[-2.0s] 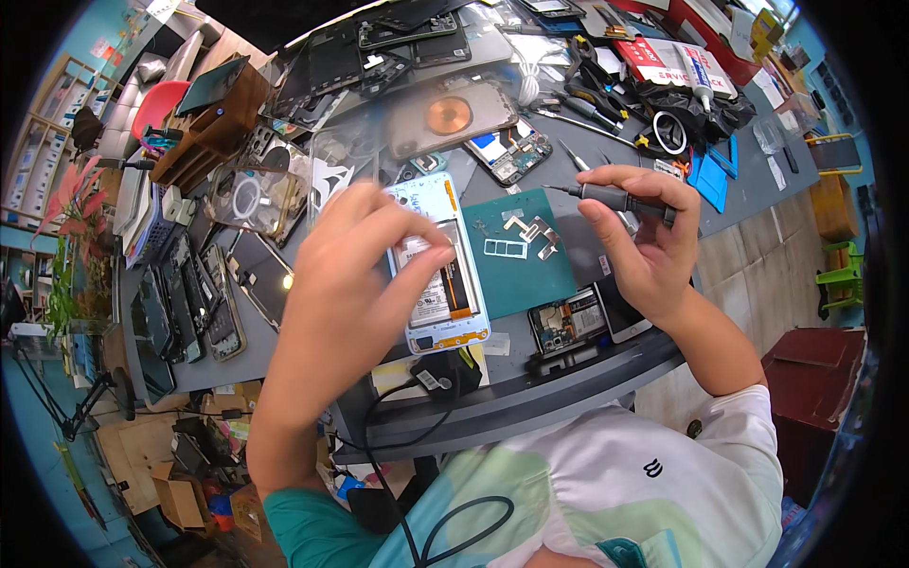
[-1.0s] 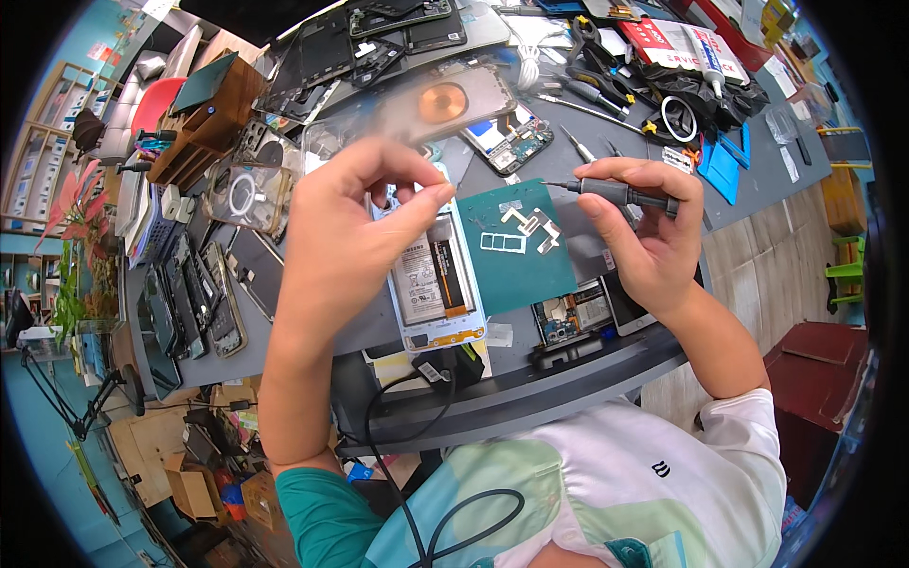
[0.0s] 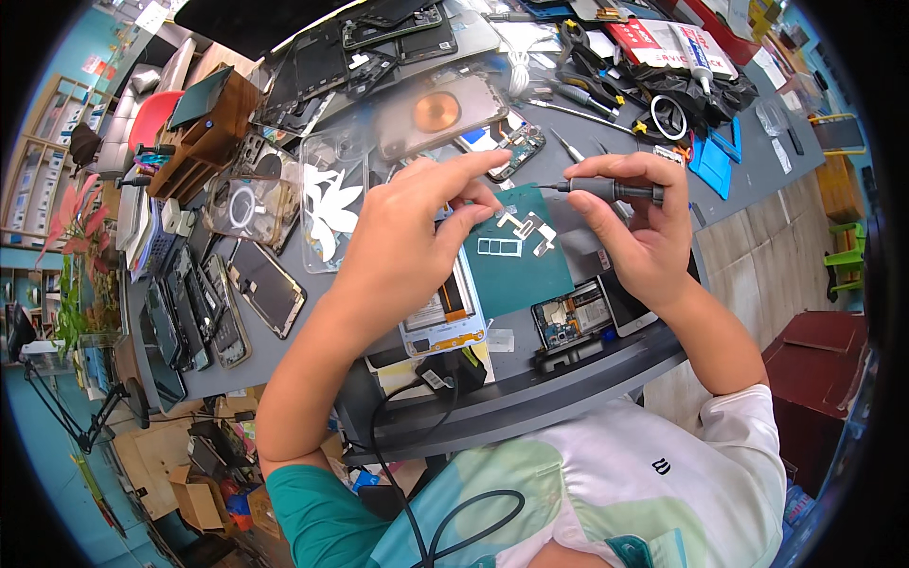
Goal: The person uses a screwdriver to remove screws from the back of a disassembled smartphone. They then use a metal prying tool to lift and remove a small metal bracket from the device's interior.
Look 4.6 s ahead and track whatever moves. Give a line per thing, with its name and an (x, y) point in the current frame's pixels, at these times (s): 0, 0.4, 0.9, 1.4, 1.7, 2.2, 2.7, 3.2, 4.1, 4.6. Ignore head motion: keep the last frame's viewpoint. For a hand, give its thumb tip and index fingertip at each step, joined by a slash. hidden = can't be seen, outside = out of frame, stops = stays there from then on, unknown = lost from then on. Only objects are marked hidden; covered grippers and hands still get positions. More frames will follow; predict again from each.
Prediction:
dark gray precision screwdriver: (602, 189) (599, 197) (564, 229) (550, 202) (548, 201) (568, 221) (586, 221) (576, 225) (510, 192) (441, 118)
left hand: (483, 213)/(507, 150) (480, 233)/(495, 133) (481, 234)/(473, 123) (496, 199)/(489, 120) (483, 198)/(493, 119) (478, 218)/(472, 114) (482, 218)/(465, 104) (480, 224)/(461, 99) (451, 215)/(433, 90) (395, 207)/(377, 76)
right hand: (574, 204)/(615, 161) (570, 218)/(611, 172) (542, 251)/(579, 201) (523, 241)/(526, 211) (514, 247)/(519, 215) (544, 237)/(547, 211) (576, 241)/(602, 204) (564, 243)/(577, 212) (485, 213)/(484, 182) (410, 140)/(425, 117)

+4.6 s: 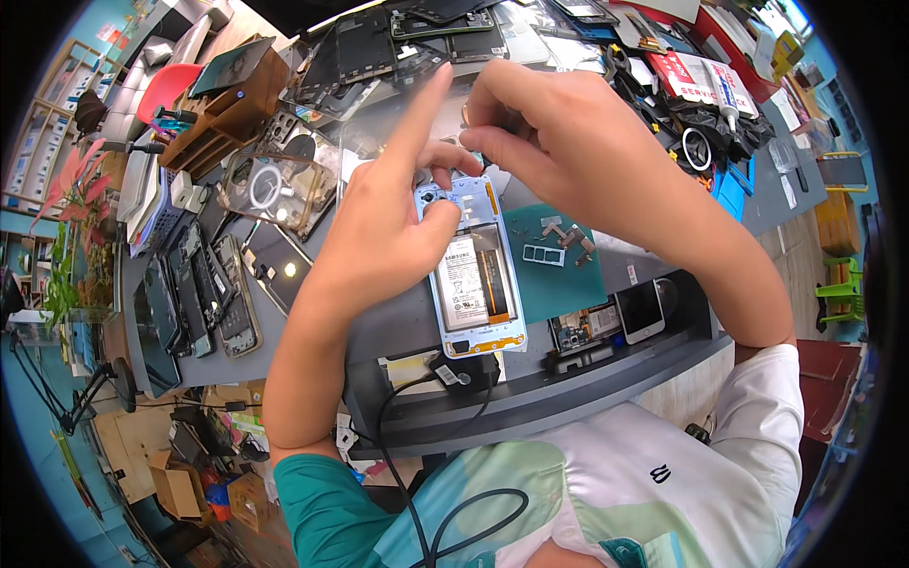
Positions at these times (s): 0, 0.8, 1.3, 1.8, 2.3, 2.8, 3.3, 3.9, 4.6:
dark gray precision screwdriver: (508, 124) (507, 138) (494, 132) (489, 130) (490, 137) (499, 127) (495, 127) (494, 129) (663, 168)
left hand: (441, 204)/(441, 70) (447, 198)/(455, 85) (461, 175)/(461, 119) (464, 177)/(461, 119) (462, 177)/(459, 118) (462, 177)/(458, 115) (462, 178)/(460, 117) (464, 177)/(460, 116) (524, 249)/(522, 228)
right hand: (475, 139)/(493, 120) (469, 151)/(487, 128) (468, 152)/(484, 119) (466, 160)/(477, 115) (474, 163)/(475, 112) (472, 155)/(489, 113) (469, 153)/(486, 109) (469, 156)/(478, 103) (625, 175)/(646, 125)

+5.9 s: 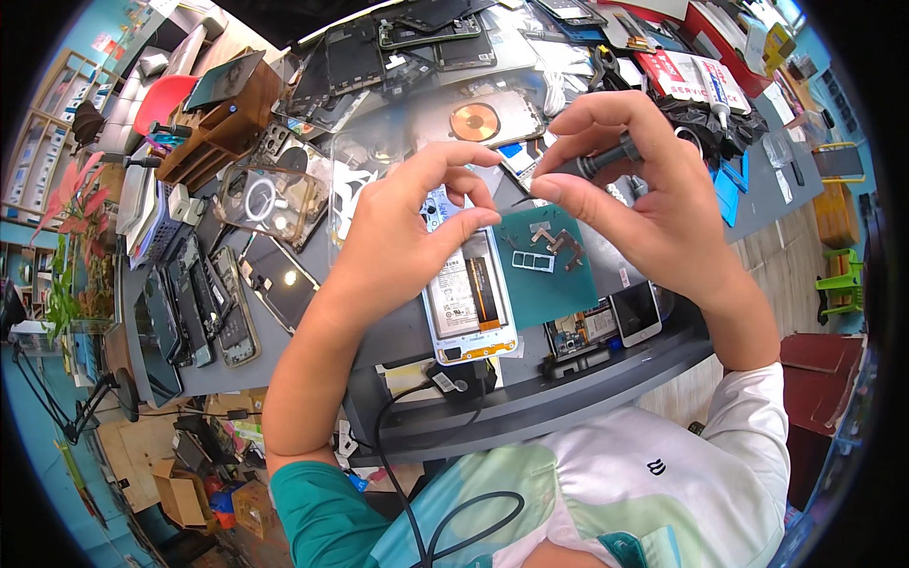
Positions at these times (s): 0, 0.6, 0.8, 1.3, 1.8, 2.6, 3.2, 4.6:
dark gray precision screwdriver: (591, 165) (553, 169) (535, 138) (541, 122) (526, 131) (488, 135) (474, 150) (463, 150)
left hand: (484, 219)/(488, 159) (483, 217)/(476, 119) (467, 196)/(444, 99) (461, 181)/(430, 85) (468, 193)/(437, 89) (430, 188)/(446, 100) (426, 195)/(447, 115) (442, 185)/(437, 143)
right hand: (548, 193)/(558, 119) (513, 197)/(515, 130) (499, 174)/(496, 105) (500, 152)/(500, 80) (493, 162)/(480, 99) (473, 160)/(463, 118) (467, 175)/(455, 139) (446, 176)/(450, 130)

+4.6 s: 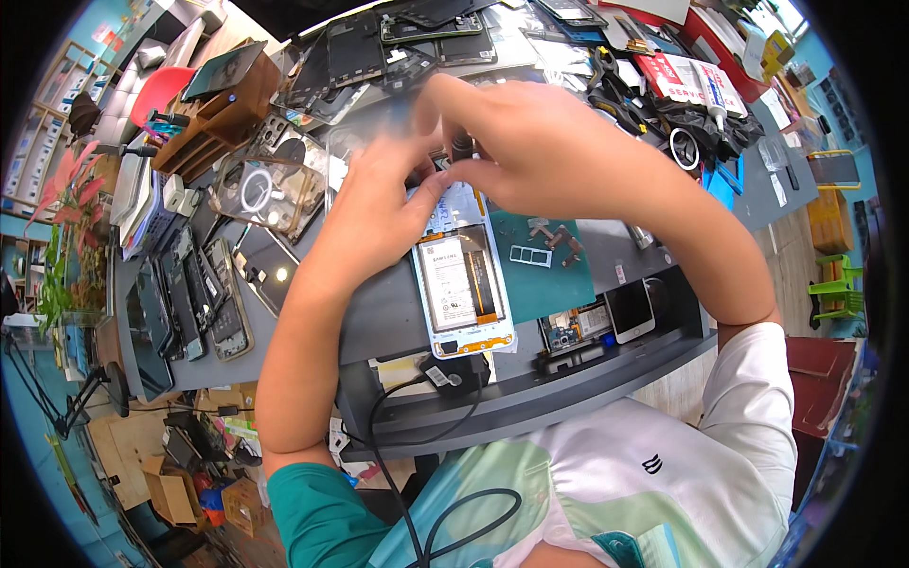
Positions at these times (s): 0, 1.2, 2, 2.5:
dark gray precision screwdriver: (463, 145) (463, 144) (630, 162) (657, 206)
left hand: (440, 180)/(436, 138) (443, 179)/(441, 129) (479, 203)/(471, 179) (497, 239)/(490, 223)
right hand: (446, 170)/(451, 124) (450, 170)/(450, 120) (592, 177)/(618, 130) (625, 220)/(652, 173)

